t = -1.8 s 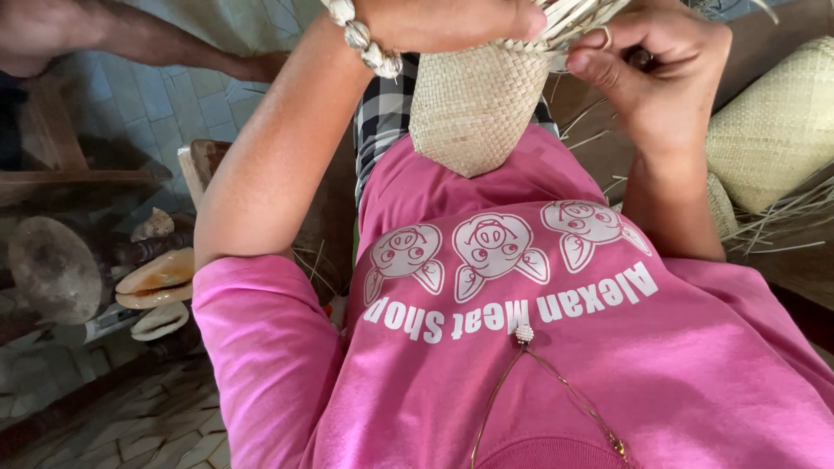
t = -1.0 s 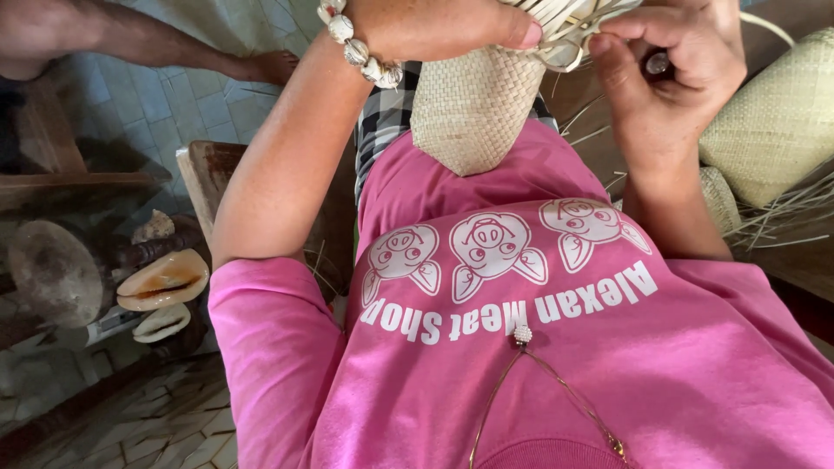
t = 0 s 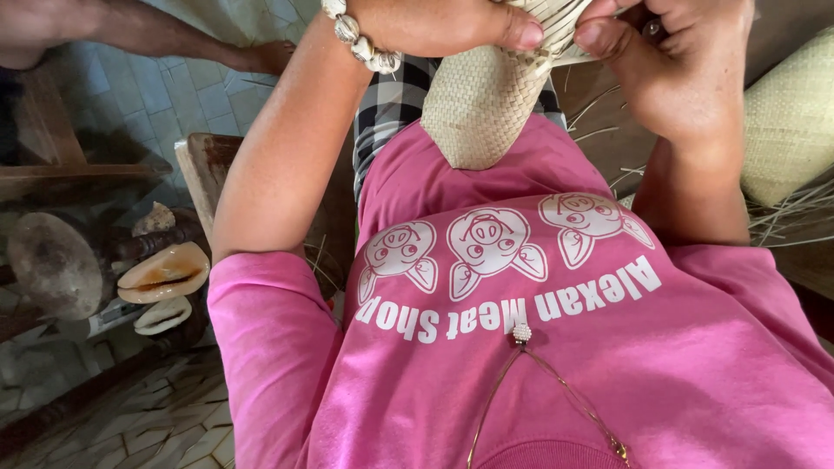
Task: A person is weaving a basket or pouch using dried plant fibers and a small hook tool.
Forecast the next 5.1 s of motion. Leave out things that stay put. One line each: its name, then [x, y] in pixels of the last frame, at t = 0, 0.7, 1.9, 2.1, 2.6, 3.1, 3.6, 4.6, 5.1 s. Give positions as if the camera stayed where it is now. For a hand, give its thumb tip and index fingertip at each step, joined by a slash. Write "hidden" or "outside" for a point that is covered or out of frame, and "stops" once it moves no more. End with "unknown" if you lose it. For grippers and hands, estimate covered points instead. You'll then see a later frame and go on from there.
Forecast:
left hand: [534, 40]/[524, 45] [521, 48]/[516, 27] [526, 29]/[515, 20] [529, 30]/[519, 19] [534, 35]/[528, 20] [532, 39]/[499, 19] [538, 25]/[490, 30] [548, 11]/[512, 14] [550, 20]/[513, 15]
right hand: [578, 19]/[589, 34] [572, 25]/[578, 38] outside/[587, 14] [565, 18]/[587, 10] [577, 7]/[596, 19] outside/[685, 0] [709, 48]/[740, 9] [575, 23]/[575, 7] outside/[659, 21]

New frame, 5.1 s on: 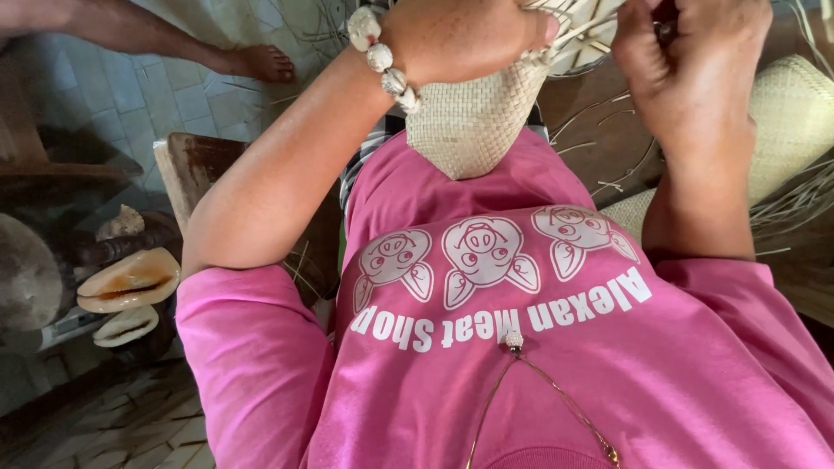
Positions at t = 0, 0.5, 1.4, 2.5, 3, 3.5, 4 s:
small hook tool with purple handle: hidden [608, 73] [598, 75] [606, 70] [638, 70] [585, 96] [592, 61]
left hand: [541, 37]/[506, 30] [547, 69]/[529, 37] [526, 64]/[524, 31] [520, 66]/[528, 20] [516, 72]/[519, 24] [517, 78]/[513, 36] [542, 21]/[506, 20]
right hand: [636, 10]/[642, 42] [577, 35]/[580, 33] outside/[603, 33] outside/[614, 28] [590, 18]/[647, 46] [560, 51]/[577, 49] outside/[633, 25]

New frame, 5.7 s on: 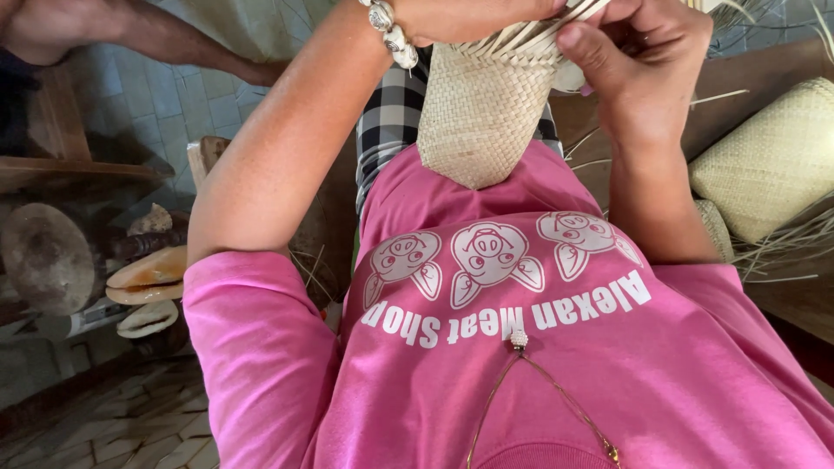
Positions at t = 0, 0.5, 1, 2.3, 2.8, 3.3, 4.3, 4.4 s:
small hook tool with purple handle: [594, 82] [623, 53] [721, 60] hidden hidden hidden [554, 162] [569, 123]
right hand: [561, 22]/[580, 32] outside/[669, 23] [653, 9]/[688, 29] outside [831, 34]/[813, 57] [588, 111]/[582, 99] [504, 165]/[501, 137] [557, 132]/[536, 103]

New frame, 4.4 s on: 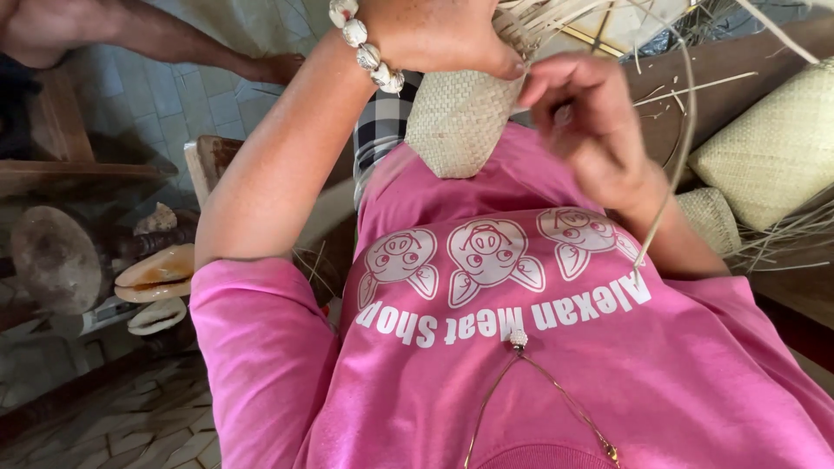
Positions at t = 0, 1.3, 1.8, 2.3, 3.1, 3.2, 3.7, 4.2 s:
small woven pouch with loose fiber ends: [463, 107] [465, 110] [461, 112] [465, 110] [464, 115] [463, 114] [471, 93] [480, 69]
small hook tool with purple handle: [563, 115] [607, 74] [690, 53] hidden hidden hidden hidden hidden
left hand: [525, 70]/[482, 43] [517, 69]/[491, 43] [519, 71]/[502, 50] [504, 65]/[493, 46] [504, 76]/[504, 63] [502, 69]/[502, 59] unknown
right hand: [551, 125]/[528, 94] [561, 40]/[550, 58] [579, 25]/[576, 45] unknown

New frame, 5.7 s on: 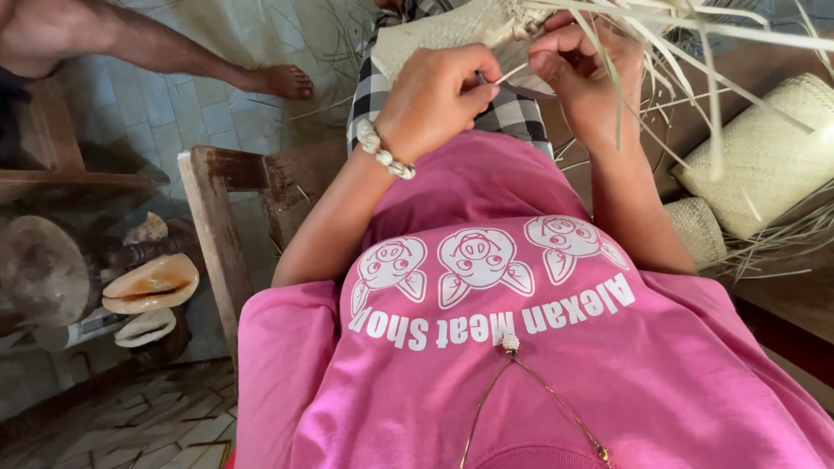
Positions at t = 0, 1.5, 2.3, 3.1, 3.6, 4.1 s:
small woven pouch with loose fiber ends: [450, 39] [473, 72] [449, 50] [483, 77] [488, 90] [474, 105]
small hook tool with purple handle: hidden hidden [530, 68] [534, 75] [563, 63] [599, 49]
left hand: [497, 86]/[496, 83] [488, 61]/[487, 62] [489, 65]/[497, 52] [499, 60]/[511, 63] [503, 82]/[497, 67] [517, 89]/[495, 54]
right hand: [526, 55]/[530, 53] [515, 77]/[523, 69] [521, 74]/[529, 68] [527, 82]/[540, 72] [524, 74]/[533, 75] [554, 67]/[553, 57]

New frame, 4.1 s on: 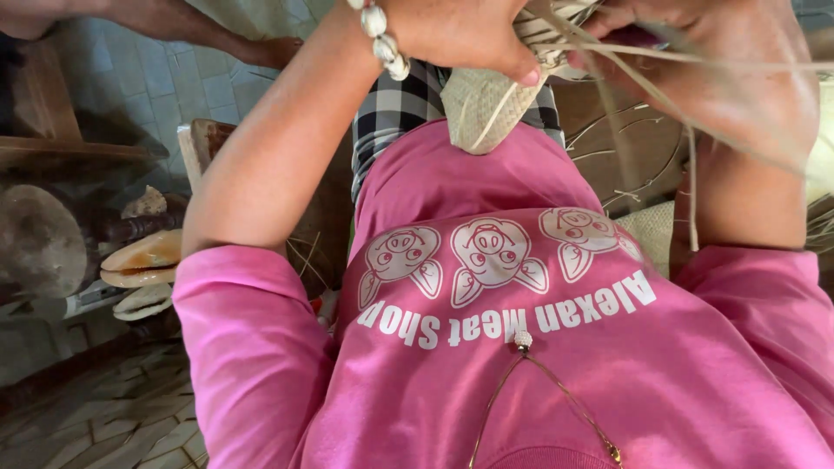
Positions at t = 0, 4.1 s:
small woven pouch with loose fiber ends: [493, 91] [463, 87]
small hook tool with purple handle: [632, 36] [568, 42]
left hand: [539, 76]/[517, 37] [489, 47]/[461, 47]
right hand: [581, 54]/[581, 43] [526, 51]/[530, 39]

